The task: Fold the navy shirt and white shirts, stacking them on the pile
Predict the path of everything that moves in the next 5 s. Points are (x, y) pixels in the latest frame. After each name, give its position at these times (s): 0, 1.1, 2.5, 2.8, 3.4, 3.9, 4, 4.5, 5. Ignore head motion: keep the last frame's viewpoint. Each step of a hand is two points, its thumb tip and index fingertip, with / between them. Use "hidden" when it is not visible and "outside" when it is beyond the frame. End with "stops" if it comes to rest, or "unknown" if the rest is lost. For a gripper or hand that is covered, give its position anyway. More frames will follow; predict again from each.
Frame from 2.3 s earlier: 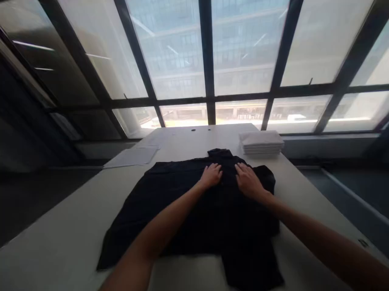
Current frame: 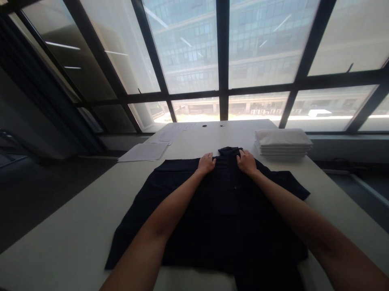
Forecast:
navy shirt: (208, 208) (216, 202) (216, 202) (216, 204) (209, 205) (209, 205) (209, 205) (209, 205) (206, 206)
left hand: (215, 158)/(212, 153) (222, 149)/(222, 150) (228, 151)/(230, 146) (228, 152)/(229, 147) (239, 163)/(240, 158) unknown
right hand: (238, 155)/(240, 150) (232, 148)/(230, 147) (227, 149)/(226, 145) (236, 145)/(241, 141) (238, 166)/(237, 158) (247, 167)/(246, 158) (248, 175)/(246, 165) (299, 252)/(273, 240) (269, 218)/(269, 228)

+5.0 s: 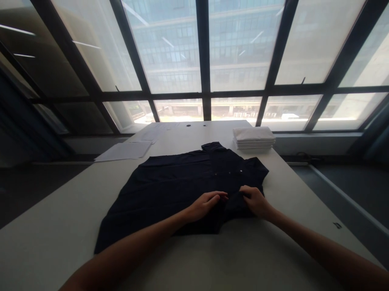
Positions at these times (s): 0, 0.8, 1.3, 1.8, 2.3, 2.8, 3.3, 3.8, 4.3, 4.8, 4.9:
navy shirt: (188, 192) (189, 191) (187, 192) (188, 191) (189, 196) (189, 196) (189, 196) (189, 196) (193, 201) stops
left hand: (221, 194)/(229, 194) (214, 193)/(216, 185) (225, 216)/(227, 194) (225, 220)/(229, 197) (224, 222)/(228, 199) (224, 234)/(229, 206) (194, 182)/(196, 172) (196, 182)/(196, 171) (209, 151)/(206, 149) (208, 153)/(207, 146) (208, 153)/(206, 145)
right hand: (239, 195)/(239, 202) (237, 200)/(231, 203) (232, 198)/(224, 190) (213, 199)/(209, 185) (234, 188)/(231, 176) (238, 195)/(234, 183) (239, 190)/(233, 180) (238, 189)/(233, 177) (224, 149)/(226, 146) unknown

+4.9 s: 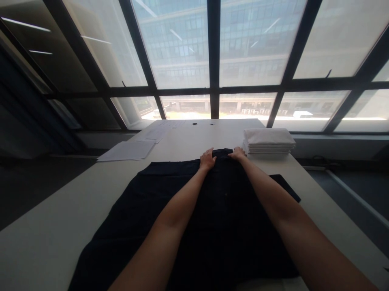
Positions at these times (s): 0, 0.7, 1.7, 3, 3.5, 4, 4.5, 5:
navy shirt: (198, 218) (196, 220) (193, 220) (194, 219) (193, 217) stops
left hand: (216, 157)/(213, 148) (212, 157)/(212, 145) (226, 165)/(231, 159) (213, 162)/(210, 155) (227, 168)/(229, 160) (231, 171)/(232, 164) (230, 170)/(231, 163) (258, 194)/(265, 183)
right hand: (228, 154)/(232, 149) (233, 160)/(231, 143) (226, 165)/(225, 156) (229, 163)/(236, 157) (235, 164)/(238, 158) (296, 165)/(288, 163) (272, 179)/(260, 170) (270, 179)/(260, 176)

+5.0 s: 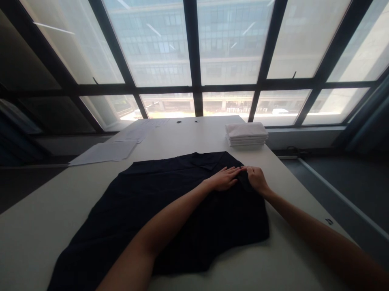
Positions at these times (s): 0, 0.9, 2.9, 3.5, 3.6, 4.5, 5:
navy shirt: (176, 208) (177, 213) (177, 213) (180, 205) (179, 197) (182, 192) (177, 196)
right hand: (247, 166)/(239, 165) (248, 169)/(246, 161) (267, 237)/(252, 228) (253, 213)/(250, 207) (247, 201)/(247, 195) (241, 183)/(238, 172) (218, 197)/(215, 182)

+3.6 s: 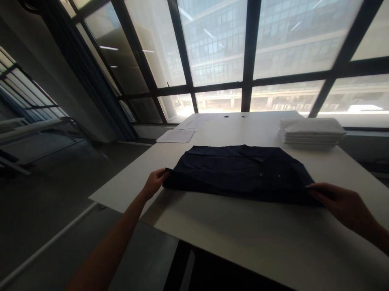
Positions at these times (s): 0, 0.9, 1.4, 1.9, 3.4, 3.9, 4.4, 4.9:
left hand: (171, 172)/(172, 175) (205, 171)/(207, 162) (268, 188)/(266, 173) (268, 189)/(267, 174) (188, 160)/(185, 154) (201, 151)/(200, 145) (199, 151)/(199, 148) unknown
right hand: (309, 193)/(308, 189) (302, 176)/(297, 165) (270, 184)/(267, 171) (280, 183)/(276, 167) (271, 170)/(267, 161) (269, 152)/(267, 146) (269, 152)/(269, 150) (278, 149)/(278, 150)

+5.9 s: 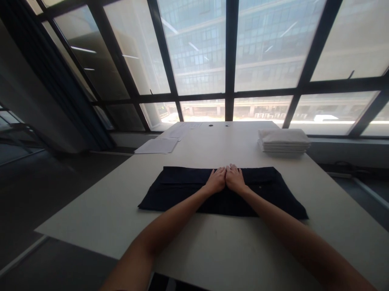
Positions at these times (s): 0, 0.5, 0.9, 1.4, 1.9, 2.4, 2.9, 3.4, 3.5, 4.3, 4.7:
navy shirt: (220, 192) (220, 192) (220, 192) (220, 192) (220, 192) (220, 192) (220, 192) (220, 192) (220, 192) (219, 191) (204, 190)
left hand: (225, 177)/(228, 169) (203, 174)/(203, 166) (180, 167)/(180, 161) (238, 178)/(238, 169) (236, 178)/(236, 169) (182, 174)/(181, 167) (213, 171)/(211, 163) (248, 191)/(245, 177) (248, 191)/(244, 177) (245, 186)/(243, 177) (224, 166)/(232, 172)
right hand: (227, 173)/(227, 167) (226, 175)/(229, 166) (227, 175)/(229, 167) (240, 174)/(242, 166) (258, 172)/(260, 165) (259, 173)/(260, 166) (260, 171)/(261, 165) (282, 171)/(284, 172) (281, 171)/(283, 172) (267, 168)/(262, 161) (231, 172)/(231, 168)

